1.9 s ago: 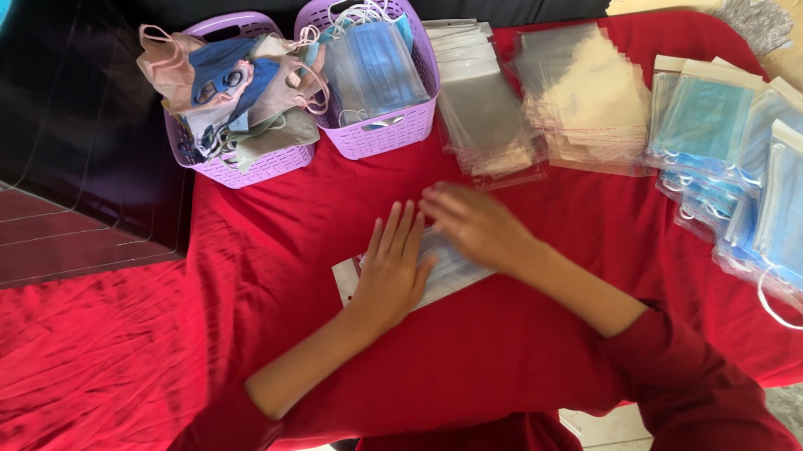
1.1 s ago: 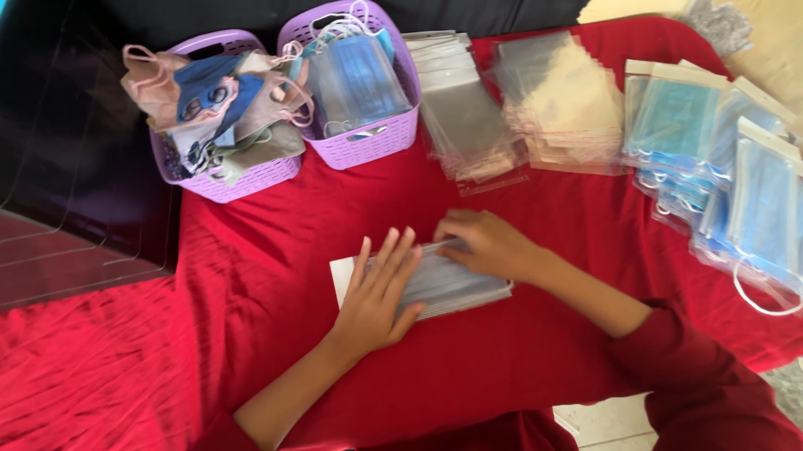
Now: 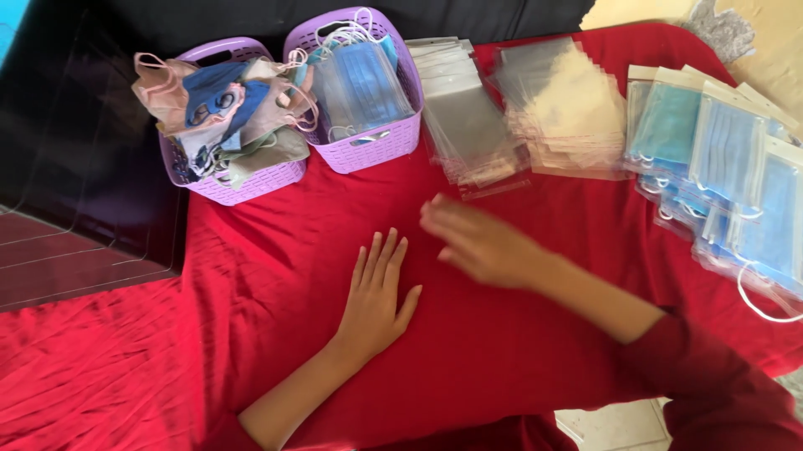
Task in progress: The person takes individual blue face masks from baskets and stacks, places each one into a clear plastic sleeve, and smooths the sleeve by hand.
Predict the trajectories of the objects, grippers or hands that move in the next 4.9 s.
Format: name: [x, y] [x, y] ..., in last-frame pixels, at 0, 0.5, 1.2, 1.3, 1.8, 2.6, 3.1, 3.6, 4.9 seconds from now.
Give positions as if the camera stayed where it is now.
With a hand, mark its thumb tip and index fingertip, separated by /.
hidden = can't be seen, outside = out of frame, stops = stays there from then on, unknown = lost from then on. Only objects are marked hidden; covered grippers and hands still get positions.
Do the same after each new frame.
blue face mask: [359, 88] [359, 88] [364, 80] [364, 72] [422, 124] [420, 274] [420, 274] [420, 274] [454, 267]
clear plastic sleeve: [464, 119] [464, 119] [464, 119] [464, 119] [465, 126] [467, 138] [352, 219] [358, 347] [356, 313]
left hand: [419, 284]/[406, 242] [385, 205]/[381, 187] [357, 111]/[336, 94] [347, 95]/[339, 93] [360, 116]/[362, 107] [468, 188]/[470, 185] [369, 240]/[370, 240] [391, 314]/[401, 285] [395, 254]/[395, 260]
right hand: [443, 251]/[424, 223] [424, 277]/[408, 248] [427, 275]/[408, 247] [427, 275]/[409, 248] [493, 201]/[497, 173] [500, 188]/[495, 184] [423, 243]/[414, 249] [419, 335]/[408, 337] [418, 237]/[413, 231]

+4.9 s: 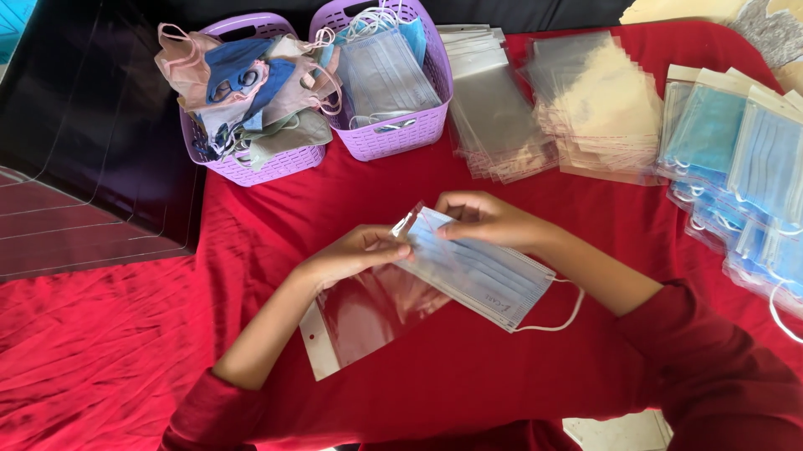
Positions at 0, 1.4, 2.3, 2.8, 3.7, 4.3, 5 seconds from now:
blue face mask: [477, 269] [500, 238] [505, 246] [489, 251] [464, 219] [466, 223] [469, 217]
clear plastic sleeve: [370, 307] [385, 303] [380, 301] [383, 298] [389, 281] stops
left hand: [414, 251]/[413, 256] [429, 242]/[433, 246] [428, 247]/[438, 229] [431, 249]/[437, 228] [425, 231]/[430, 219] stops
right hand: [439, 234]/[433, 227] [459, 215]/[454, 211] [464, 237]/[455, 212] [446, 244]/[425, 203] [501, 184]/[516, 148] [498, 197]/[501, 178] [503, 178]/[511, 175]

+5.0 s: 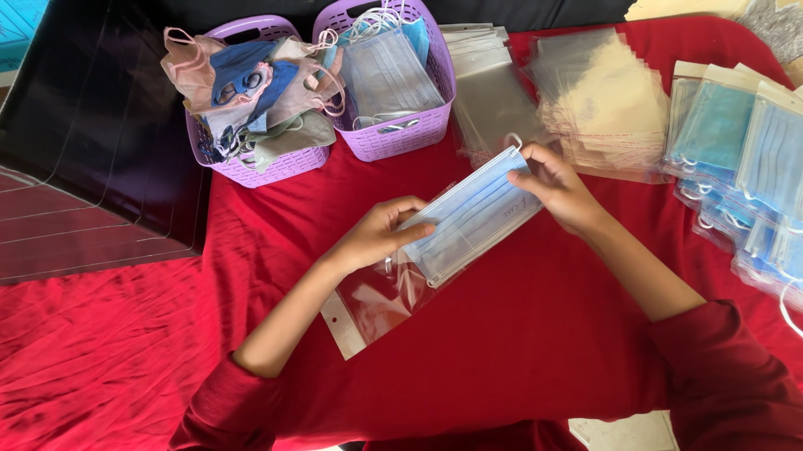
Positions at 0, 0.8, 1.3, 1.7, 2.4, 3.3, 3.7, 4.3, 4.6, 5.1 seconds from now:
blue face mask: [472, 215] [459, 251] [437, 256] [438, 243] [438, 254] [447, 266] [623, 117] [756, 177] outside outside
clear plastic sleeve: [397, 282] [411, 276] [418, 270] [423, 256] [422, 263] [437, 266] [618, 104] [755, 169] outside outside
left hand: [431, 229]/[437, 214] [444, 234]/[451, 217] [455, 223]/[458, 198] [456, 204]/[454, 175] [441, 203]/[432, 160] [441, 287]/[451, 241] [441, 283]/[456, 254] [443, 273]/[453, 246] [427, 232]/[439, 205] [368, 92]/[393, 79]
right hand: [505, 175]/[513, 173] [499, 217]/[505, 199] [473, 218]/[483, 202] [487, 190]/[485, 173] [492, 197]/[483, 188] [465, 242]/[461, 228] [678, 150]/[680, 144] unknown

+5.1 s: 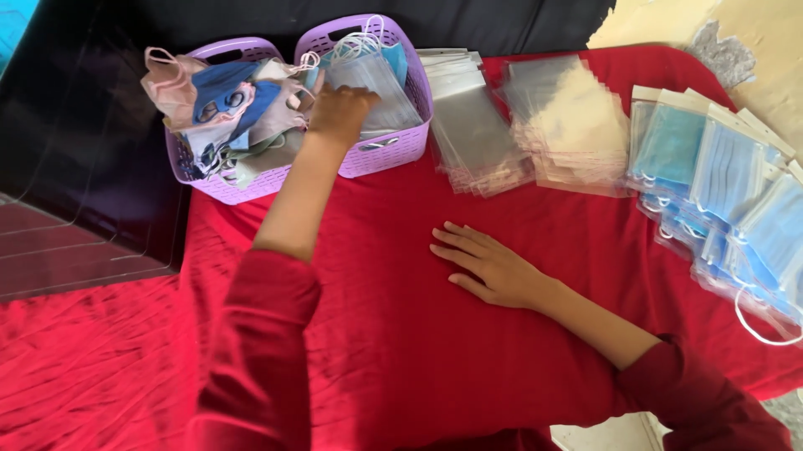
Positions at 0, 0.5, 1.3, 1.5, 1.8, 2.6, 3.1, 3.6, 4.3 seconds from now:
blue face mask: [376, 95] [376, 97] [426, 261] [436, 310] [435, 310] [435, 310] [435, 310] [435, 310] [449, 303]
clear plastic sleeve: [474, 125] [474, 125] [474, 125] [474, 128] [474, 134] [461, 207] [370, 284] [358, 306] [326, 311]
left hand: [349, 117]/[373, 106] [355, 105]/[362, 112] [443, 215]/[466, 208] [456, 268]/[466, 259] [465, 241]/[469, 214] [436, 197]/[442, 198] [382, 361]/[376, 335] [398, 264]/[406, 264] [356, 267]/[359, 272]
right hand: [450, 281]/[431, 253] [452, 280]/[431, 250] [495, 199]/[490, 184] [499, 190]/[496, 187] [498, 199]/[501, 192] [507, 214]/[497, 205] [439, 283]/[431, 290] [428, 275]/[421, 269] [416, 284]/[405, 270]

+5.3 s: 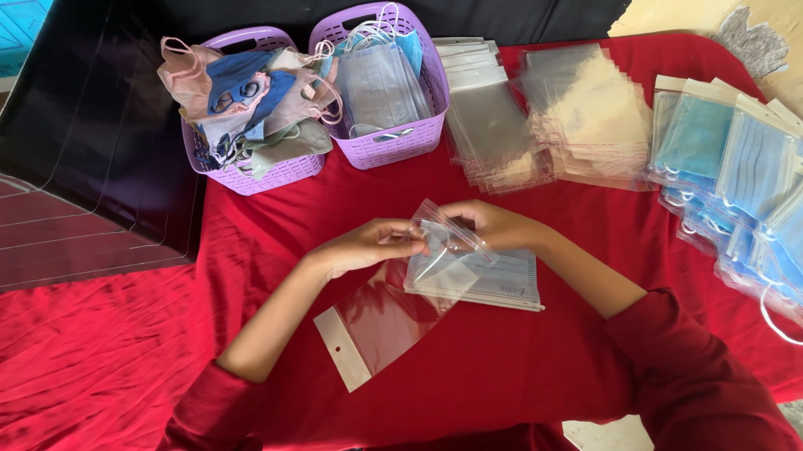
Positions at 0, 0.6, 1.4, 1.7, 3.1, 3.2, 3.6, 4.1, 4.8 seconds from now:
blue face mask: [474, 271] [498, 249] [548, 234] [529, 242] [494, 222] [493, 222] [501, 226] [480, 232] [462, 234]
clear plastic sleeve: [395, 303] [395, 288] [403, 287] [403, 287] [394, 280] [393, 280] [399, 277] [405, 275] [413, 268]
left hand: [425, 246]/[428, 250] [411, 230]/[414, 234] [448, 247]/[447, 248] [451, 244]/[451, 247] [432, 231]/[437, 224] [432, 233]/[438, 225] [434, 238]/[437, 230] [443, 233]/[443, 230] [450, 225]/[451, 218]
right hand: [441, 250]/[431, 239] [464, 220]/[465, 205] [514, 217]/[498, 197] [490, 229]/[474, 205] [551, 194]/[555, 168] [552, 205]/[561, 178] [534, 212]/[532, 191] [511, 218]/[508, 204] [491, 216]/[496, 204]

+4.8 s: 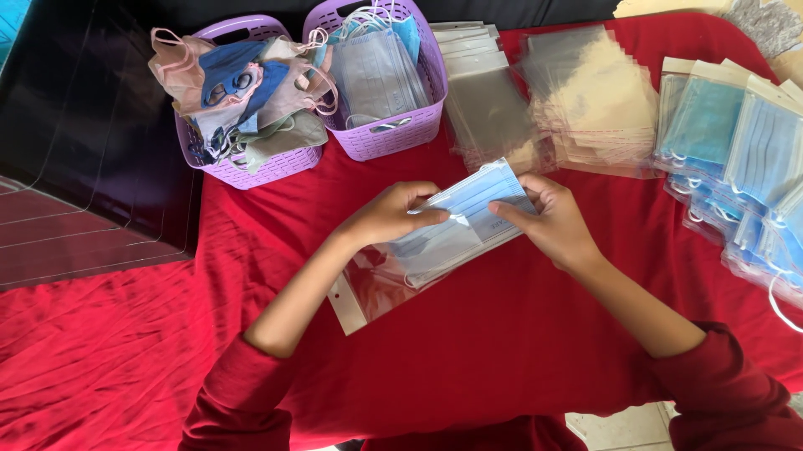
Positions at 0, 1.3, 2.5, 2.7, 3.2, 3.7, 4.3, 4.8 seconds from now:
blue face mask: [459, 225] [416, 259] [434, 266] [471, 248] [778, 50] [739, 99] stops
clear plastic sleeve: [408, 261] [404, 264] [422, 265] [459, 244] [782, 43] [742, 93] stops
left hand: [447, 216]/[448, 209] [462, 221]/[464, 186] [427, 268]/[431, 226] [431, 273]/[440, 233] [428, 266]/[435, 229] [426, 265]/[430, 226] [417, 230]/[424, 204] [358, 114]/[380, 84]
right hand: [489, 207]/[495, 195] [470, 224]/[465, 217] [446, 245]/[442, 221] [489, 219]/[478, 201] [797, 90]/[800, 91] [630, 130]/[629, 120] [456, 272]/[438, 233] [458, 272]/[441, 228]

